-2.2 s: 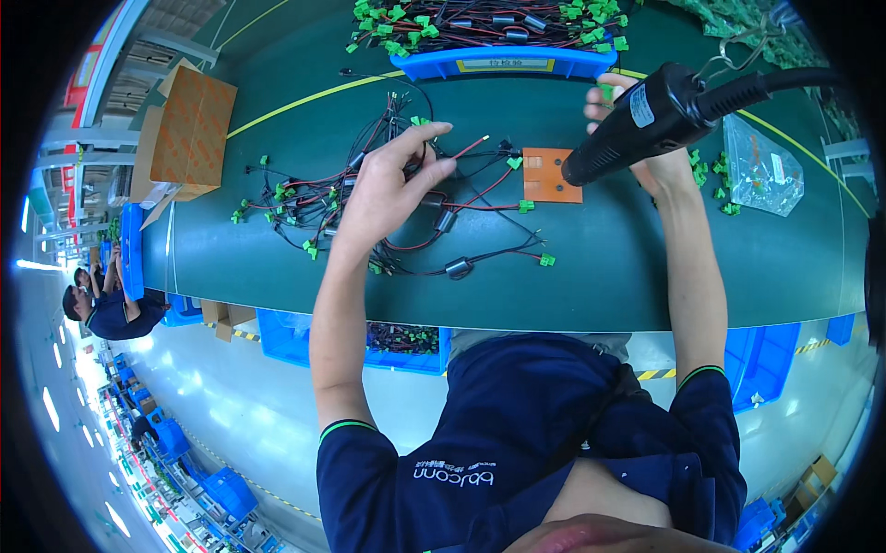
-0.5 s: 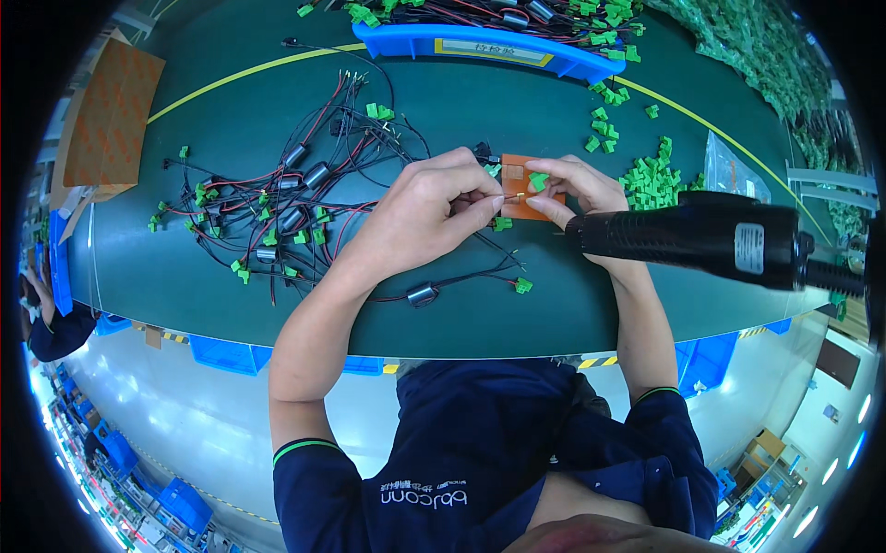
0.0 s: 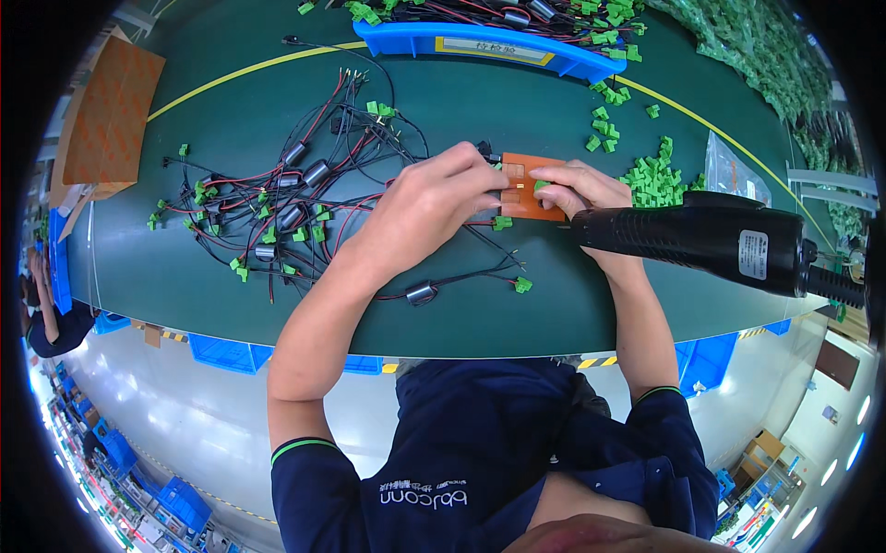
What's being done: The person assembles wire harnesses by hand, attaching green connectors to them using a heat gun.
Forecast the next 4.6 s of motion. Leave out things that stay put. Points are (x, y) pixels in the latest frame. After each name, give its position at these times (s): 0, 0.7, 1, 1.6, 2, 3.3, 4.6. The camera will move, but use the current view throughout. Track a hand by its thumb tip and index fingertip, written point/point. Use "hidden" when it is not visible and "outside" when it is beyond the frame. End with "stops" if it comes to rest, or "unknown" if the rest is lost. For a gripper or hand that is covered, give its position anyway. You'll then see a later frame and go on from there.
black hanging electric screwdriver: (695, 241) (695, 241) (695, 241) (695, 241) (708, 215) (645, 170) (701, 238)
green terminal connector: (541, 188) (528, 188) (522, 190) (512, 197) (507, 218) stops
left hand: (495, 195)/(497, 182) (495, 196)/(492, 191) (496, 198)/(488, 192) (493, 196)/(485, 193) (492, 196)/(487, 193) (492, 194)/(488, 188) (278, 125)/(275, 112)
right hand: (541, 192)/(533, 168) (534, 197)/(533, 177) (532, 195)/(530, 179) (524, 206)/(522, 191) (676, 203)/(709, 133) (592, 143)/(617, 101) (697, 152)/(681, 133)

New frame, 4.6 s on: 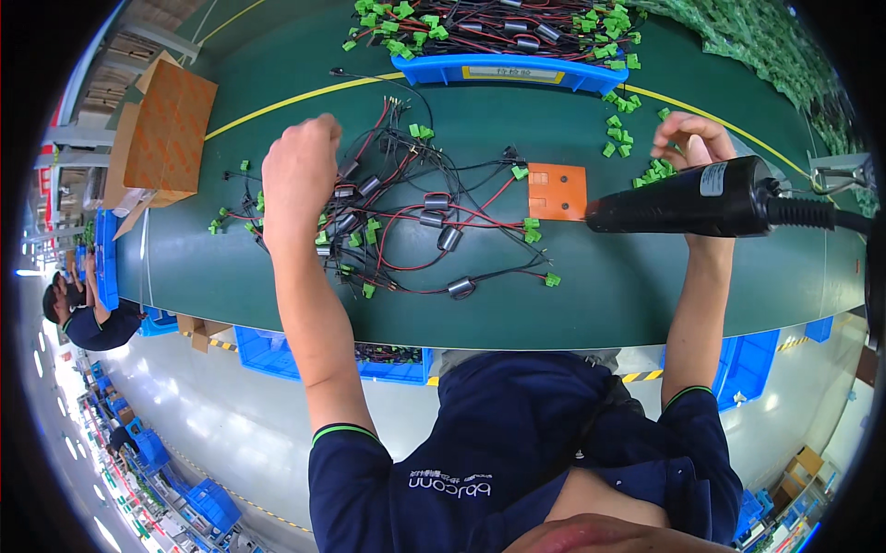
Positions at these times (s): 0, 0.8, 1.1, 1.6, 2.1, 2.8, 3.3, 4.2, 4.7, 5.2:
green terminal connector: hidden hidden hidden (596, 145) (580, 169) (570, 175) (563, 182) (562, 185) (560, 187) (553, 189)
red and black wire harness: hidden (287, 163) (404, 158) (416, 190) (429, 197) stops
left hand: (333, 144)/(330, 133) (272, 167)/(276, 160) (407, 176)/(408, 157) (525, 194)/(530, 191) (530, 202)/(530, 193) (533, 194)/(529, 192) (526, 185)/(522, 181) (526, 191)/(526, 183) (529, 192)/(527, 182) (528, 191)/(520, 182)
right hand: (694, 140)/(679, 126) (614, 147)/(608, 132) (664, 114)/(649, 93) (600, 139)/(573, 127) (570, 180)/(558, 160) (568, 189)/(559, 158) (563, 192)/(561, 174) (559, 194)/(563, 176) (558, 198)/(559, 180) (555, 199)/(549, 179)

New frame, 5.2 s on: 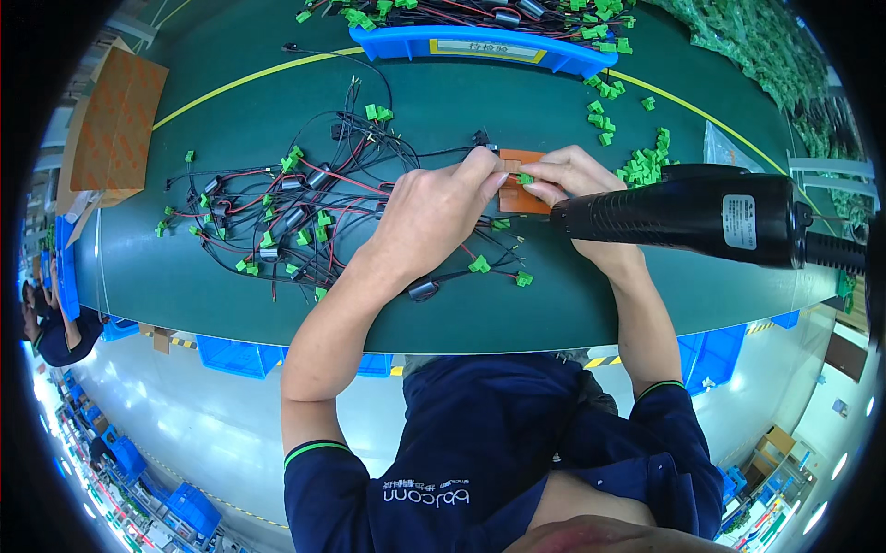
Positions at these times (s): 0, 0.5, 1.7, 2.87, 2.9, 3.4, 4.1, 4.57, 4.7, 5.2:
black hanging electric screwdriver: (685, 216) (685, 216) (632, 154) (623, 140) (623, 140) (698, 194) (692, 201) (688, 258) stops
green terminal connector: (526, 180) (510, 194) (514, 191) (514, 191) (514, 191) (516, 215) (524, 170) stops
red and black wire harness: (386, 189) (382, 187) (378, 190) (374, 192) (374, 192) (319, 201) (428, 244) (428, 244) hidden hidden
red and black wire harness: hidden hidden hidden hidden hidden hidden (254, 180) (291, 142) (331, 182) (383, 190)
left hand: (498, 181)/(488, 171) (490, 193)/(477, 188) (492, 194)/(478, 192) (492, 192)/(479, 188) (492, 192)/(479, 188) (465, 216)/(462, 175) (248, 175)/(249, 168) (280, 133)/(291, 106) (465, 176)/(466, 163) (488, 195)/(485, 187)
right hand: (527, 191)/(522, 169) (513, 204)/(516, 192) (559, 142)/(589, 113) (555, 117)/(574, 99) (555, 117)/(574, 100) (685, 181)/(701, 129) (728, 203)/(674, 141) (609, 145)/(611, 124) (622, 140)/(616, 118) (587, 158)/(574, 136)

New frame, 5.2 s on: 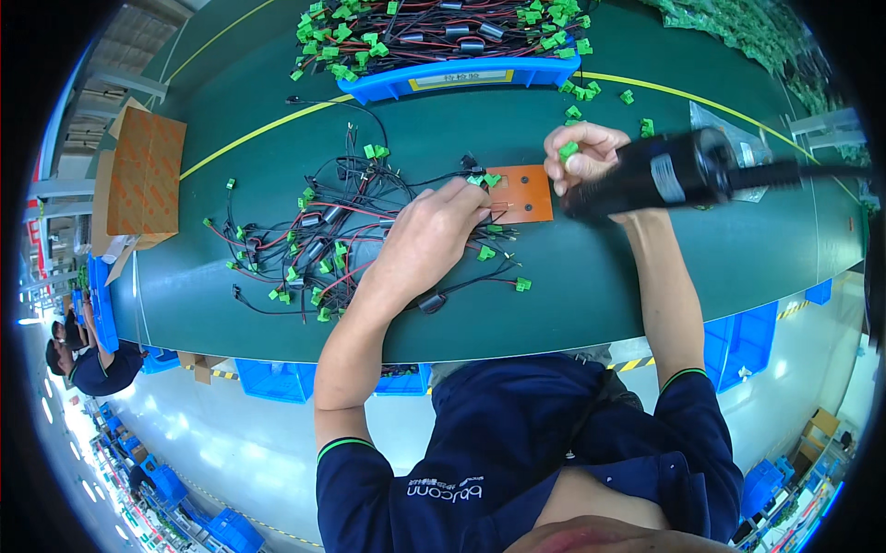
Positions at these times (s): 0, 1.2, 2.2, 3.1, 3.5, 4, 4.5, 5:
black hanging electric screwdriver: (648, 174) (648, 174) (648, 174) (648, 174) (648, 174) (624, 145) (597, 154) (581, 156)
green terminal connector: (568, 151) (518, 200) (513, 199) (499, 208) stops
right hand: (563, 162)/(549, 144) (525, 210)/(518, 190) (520, 209)/(517, 189) (510, 219)/(502, 199) (540, 185)/(531, 162) (595, 147)/(573, 61) (549, 135)/(543, 104) (509, 152)/(532, 125)

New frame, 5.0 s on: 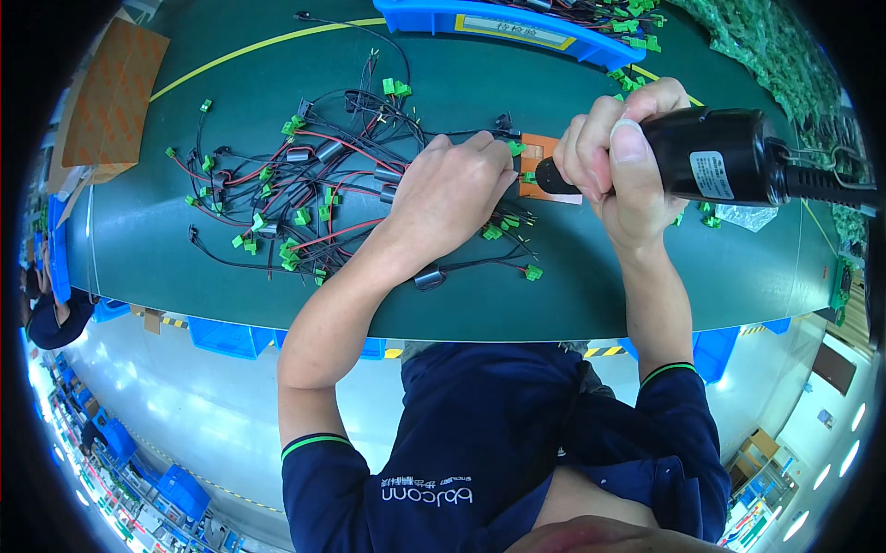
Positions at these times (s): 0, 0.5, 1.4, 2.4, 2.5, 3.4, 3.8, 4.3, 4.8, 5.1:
black hanging electric screwdriver: (658, 158) (666, 148) (710, 189) (709, 214) stops
green terminal connector: hidden hidden hidden hidden hidden (601, 124) (554, 165) (555, 160) (558, 157) (552, 162)
red and black wire harness: (386, 176) (386, 174) hidden (423, 175) (423, 175) hidden hidden hidden hidden hidden
red and black wire harness: hidden hidden hidden (298, 116) (387, 139) (375, 174) stops
left hand: (506, 175)/(494, 172) (505, 175)/(493, 172) (461, 165)/(468, 150) (264, 135)/(272, 118) (378, 150)/(387, 130) (494, 195)/(493, 190) (512, 192)/(512, 182) (515, 180)/(513, 169) (505, 172)/(505, 163) (510, 172)/(508, 162)
right hand: (597, 130)/(625, 109) (623, 117)/(645, 91) (789, 242)/(738, 101) (648, 187)/(654, 178) (671, 169)/(671, 159) (606, 124)/(583, 100) (557, 172)/(552, 154) (551, 172)/(543, 146) (555, 165)/(557, 146) (550, 172)/(552, 153)

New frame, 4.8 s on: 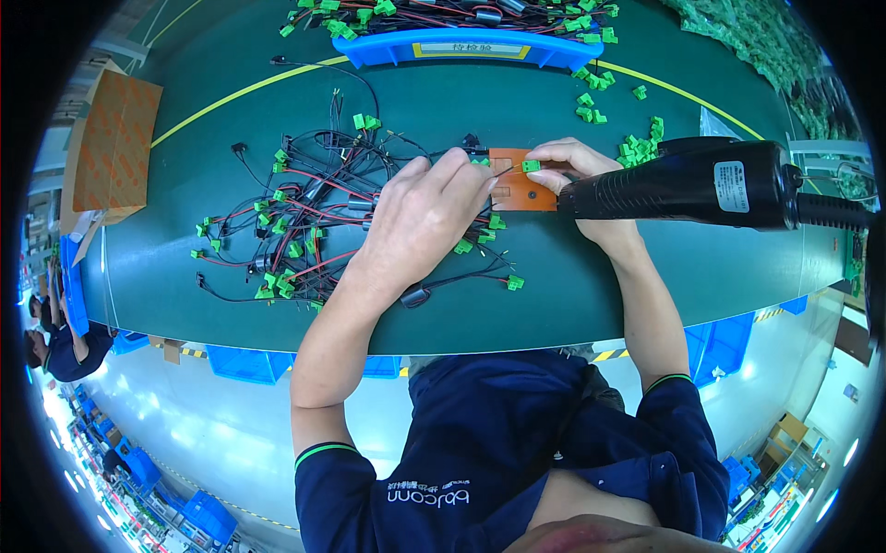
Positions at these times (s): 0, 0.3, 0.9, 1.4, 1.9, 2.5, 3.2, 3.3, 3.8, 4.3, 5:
black hanging electric screwdriver: (681, 185) (681, 185) (681, 185) (681, 185) (664, 160) (611, 148) (621, 141) (618, 139) (602, 133) (690, 190) (696, 185)
green terminal connector: (530, 166) (524, 172) (517, 179) (502, 190) (506, 190) (506, 190) (506, 190) (506, 190) (506, 190) (487, 217) (513, 223)
red and black wire harness: (368, 205) (361, 205) (359, 207) (358, 203) (362, 201) (363, 202) (365, 201) (364, 202) (365, 202) (381, 219) (399, 216)
left hand: (480, 188)/(477, 179) (483, 187)/(479, 179) (484, 195)/(477, 192) (474, 195)/(464, 194) (477, 193)/(466, 195) (482, 194)/(470, 193) (483, 193)/(472, 188) (482, 193)/(471, 189) (483, 192)/(471, 189) (465, 270)/(482, 244) (304, 206)/(307, 184)
right hand: (529, 174)/(529, 156) (524, 182)/(523, 163) (521, 188)/(519, 166) (519, 202)/(514, 178) (615, 140)/(630, 84) (525, 136)/(553, 121) (547, 121)/(579, 86) (547, 116)/(573, 84) (514, 129)/(550, 105) (705, 181)/(699, 108) (758, 207)/(669, 139)

